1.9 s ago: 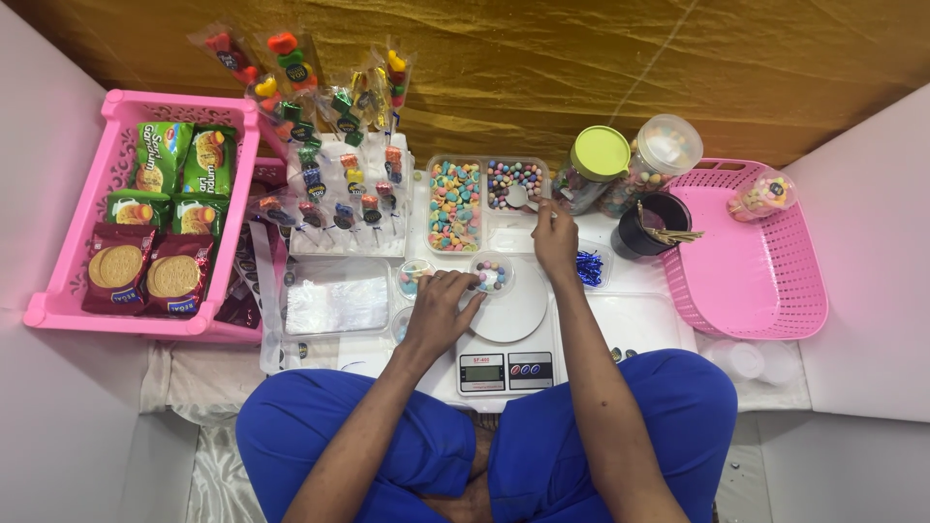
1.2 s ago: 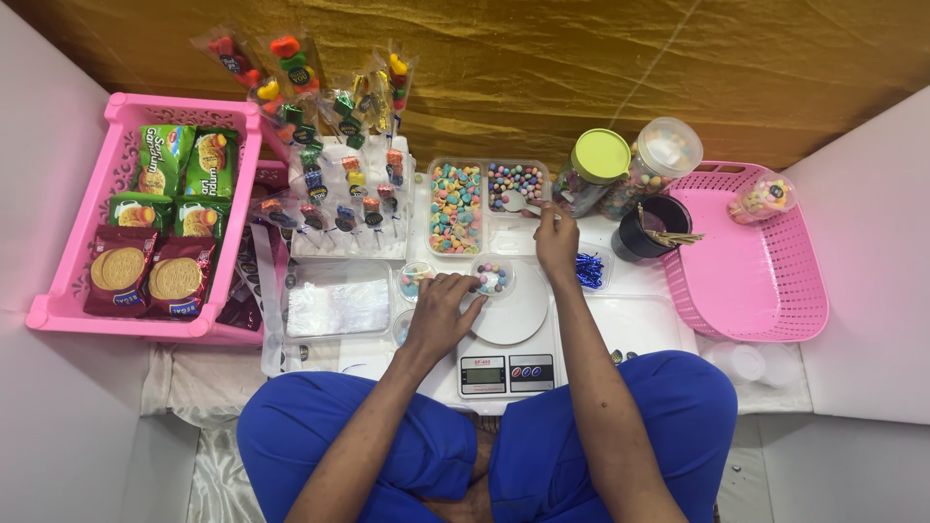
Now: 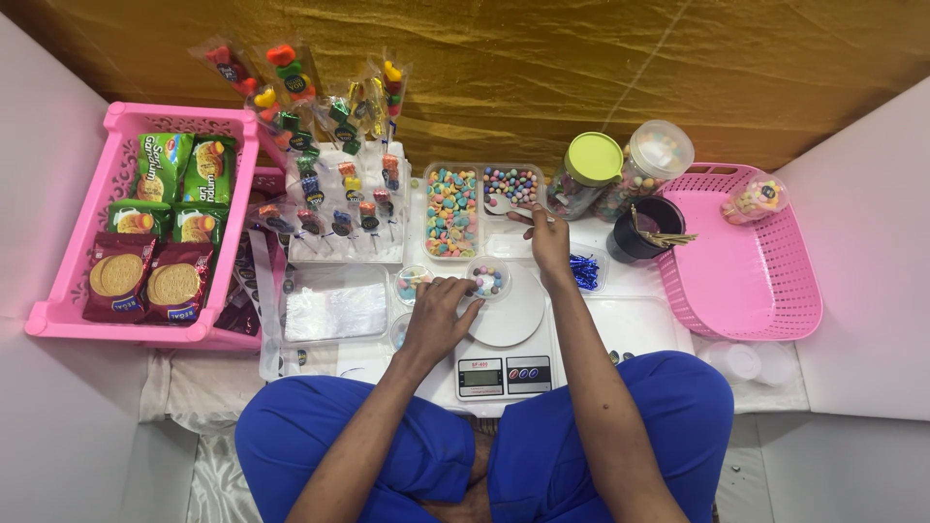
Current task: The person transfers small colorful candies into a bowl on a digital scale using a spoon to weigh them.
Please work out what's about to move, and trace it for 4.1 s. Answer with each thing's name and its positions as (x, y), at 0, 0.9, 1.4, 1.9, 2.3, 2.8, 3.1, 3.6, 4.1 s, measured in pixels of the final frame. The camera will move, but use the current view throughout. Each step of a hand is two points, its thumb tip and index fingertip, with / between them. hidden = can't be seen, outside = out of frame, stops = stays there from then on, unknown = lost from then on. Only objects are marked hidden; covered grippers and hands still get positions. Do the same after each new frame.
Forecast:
metal spoon: (520, 212) (522, 255) (516, 265) (514, 262) (514, 265) (509, 259) (510, 261) (514, 259) (542, 209)
right hand: (535, 208)/(515, 202) (535, 241)/(515, 246) (532, 250)/(514, 257) (533, 248)/(517, 257) (524, 253)/(511, 262) (524, 248)/(509, 254) (523, 253)/(506, 257) (528, 250)/(509, 252) (556, 202)/(543, 199)

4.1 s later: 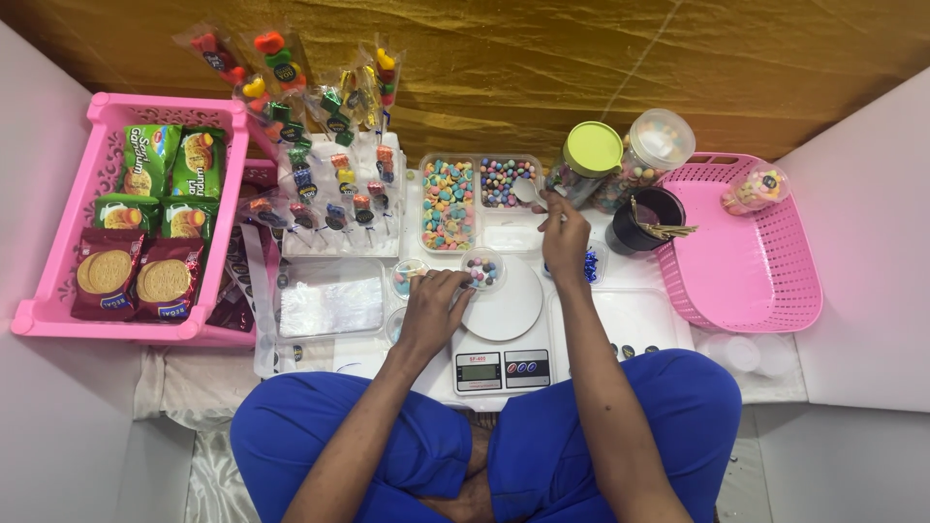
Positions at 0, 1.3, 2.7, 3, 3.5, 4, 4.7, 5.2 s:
metal spoon: (541, 202) (540, 205) (510, 251) (511, 252) (512, 259) (511, 254) stops
right hand: (554, 194)/(541, 191) (564, 186)/(539, 195) (518, 225)/(508, 247) stops

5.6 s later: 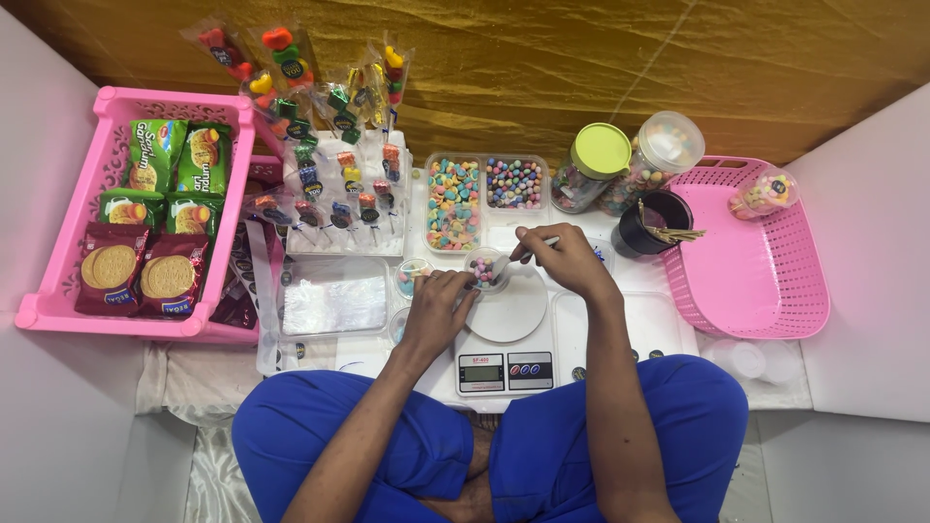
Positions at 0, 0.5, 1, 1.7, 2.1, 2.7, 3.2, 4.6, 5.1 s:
metal spoon: (516, 257) (516, 256) (515, 254) (503, 253) (503, 255) (548, 200) (532, 206) (539, 207) (541, 206)
right hand: (516, 232)/(511, 258) (519, 233)/(513, 258) (516, 231)/(510, 256) (506, 232)/(499, 256) (507, 231)/(500, 253) (557, 201)/(548, 195) (541, 204)/(529, 201) (552, 204)/(536, 199) (555, 203)/(538, 196)

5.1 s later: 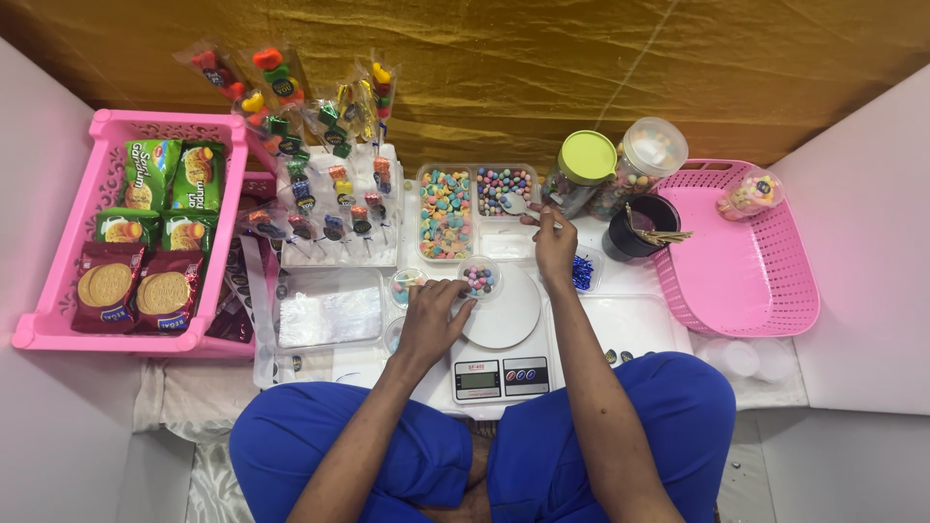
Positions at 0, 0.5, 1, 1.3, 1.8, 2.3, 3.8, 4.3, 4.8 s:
metal spoon: (530, 212) (536, 223) (518, 255) (505, 261) (525, 240) (522, 215) (528, 233) (511, 255) (505, 255)
right hand: (544, 209)/(527, 203) (551, 209)/(532, 212) (524, 232)/(510, 247) (512, 242)/(502, 255) (542, 222)/(520, 229) (523, 215)/(519, 205) (550, 219)/(530, 221) (523, 238)/(507, 245) (520, 238)/(506, 249)

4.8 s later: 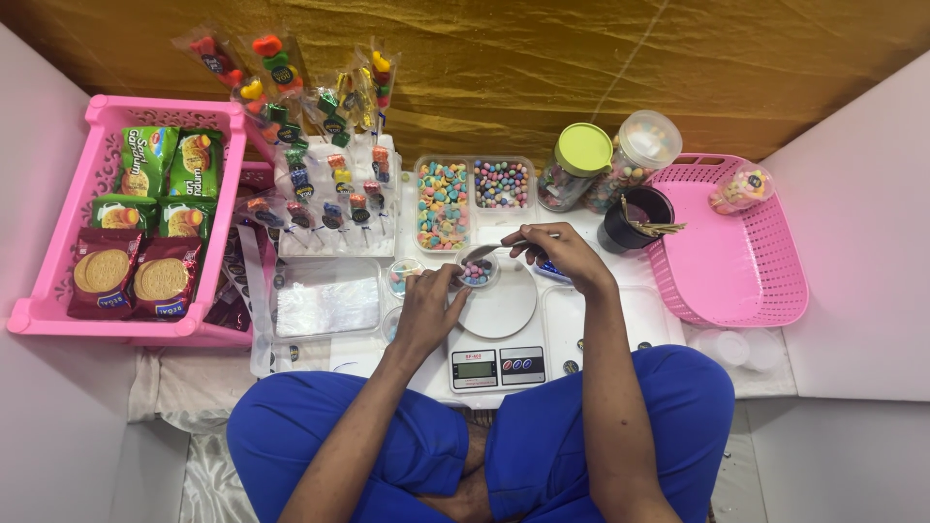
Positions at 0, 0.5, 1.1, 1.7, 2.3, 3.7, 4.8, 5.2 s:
metal spoon: (504, 245) (509, 244) (533, 207) (529, 205) (526, 204) (527, 206) (524, 213) (504, 243)
right hand: (519, 229)/(505, 241) (526, 216)/(511, 236) (539, 204)/(531, 196) (538, 208)/(525, 199) (539, 207)/(525, 200) (530, 207)/(515, 199) (545, 204)/(523, 203) (517, 234)/(496, 232)

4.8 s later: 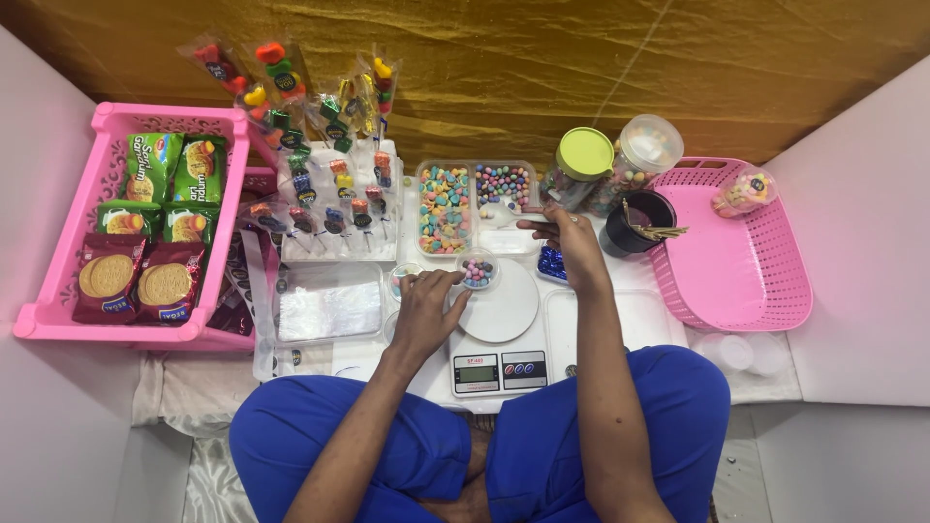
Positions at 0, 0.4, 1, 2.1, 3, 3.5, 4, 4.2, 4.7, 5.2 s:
metal spoon: (525, 216) (505, 246) (507, 253) (525, 207) (522, 223) (508, 245) (502, 258) (502, 256) (532, 208) (518, 210)
right hand: (546, 208)/(524, 206) (518, 238)/(497, 236) (519, 244)/(499, 245) (537, 209)/(524, 203) (543, 219)/(527, 213) (522, 241)/(506, 237) (521, 248)/(505, 249) (522, 245)/(507, 245) (539, 205)/(529, 206) (524, 207)/(510, 204)

